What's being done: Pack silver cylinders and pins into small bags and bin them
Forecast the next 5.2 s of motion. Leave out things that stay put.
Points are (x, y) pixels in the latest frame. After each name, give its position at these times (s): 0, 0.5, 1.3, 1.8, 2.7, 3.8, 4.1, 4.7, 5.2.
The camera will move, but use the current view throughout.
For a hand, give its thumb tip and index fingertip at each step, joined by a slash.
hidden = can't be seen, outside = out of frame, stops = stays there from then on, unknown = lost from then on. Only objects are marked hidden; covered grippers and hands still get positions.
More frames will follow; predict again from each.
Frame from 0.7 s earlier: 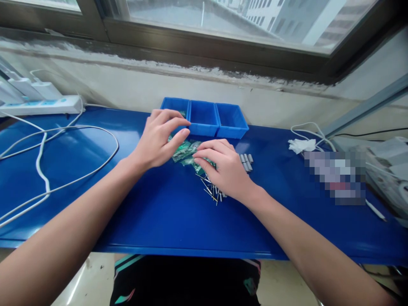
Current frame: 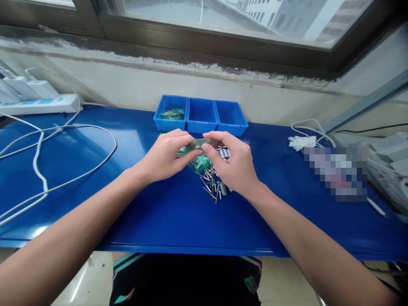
small green translucent plastic bag: (195, 145) (197, 144) (197, 146) (199, 145) (202, 141) (200, 143) (198, 148) (201, 141) (201, 144)
right hand: (204, 147)/(201, 140) (203, 147)/(200, 146) (201, 150)/(199, 148) (201, 150)/(203, 147) (205, 147)/(207, 147) (204, 149)/(203, 151) (204, 152)/(202, 153) (207, 147)/(204, 148) (203, 150)/(203, 153)

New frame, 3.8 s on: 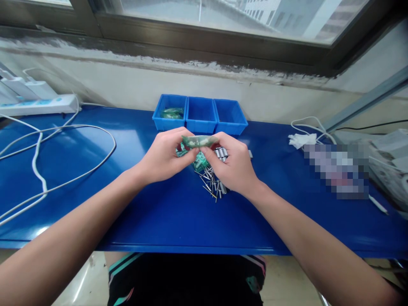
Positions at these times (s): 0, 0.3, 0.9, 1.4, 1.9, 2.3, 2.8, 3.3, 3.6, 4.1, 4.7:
small green translucent plastic bag: (199, 141) (197, 146) (200, 139) (200, 141) (194, 148) (197, 152) (195, 150) (196, 151) (197, 152) stops
left hand: (196, 148)/(196, 149) (194, 152)/(197, 153) (196, 145)/(197, 145) (195, 148)/(195, 149) (194, 158)/(194, 160) (193, 162)/(193, 164) (191, 159)/(189, 162) (193, 159)/(189, 161) (193, 160)/(190, 162) (194, 162)/(193, 163) (194, 162)/(196, 163)
right hand: (203, 146)/(202, 149) (203, 150)/(201, 151) (206, 145)/(203, 145) (202, 148)/(202, 151) (202, 158)/(203, 158) (203, 163)/(205, 165) (202, 161)/(202, 161) (202, 160)/(205, 161) (202, 161)/(204, 163) (204, 163)/(207, 166) (204, 164)/(205, 165)

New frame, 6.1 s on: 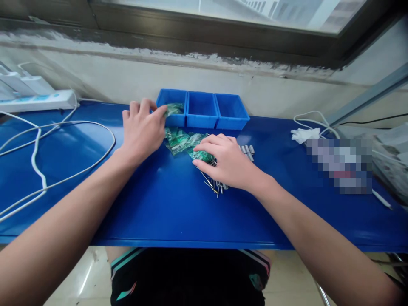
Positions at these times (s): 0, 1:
left hand: (167, 115)/(169, 111) (182, 126)/(174, 105)

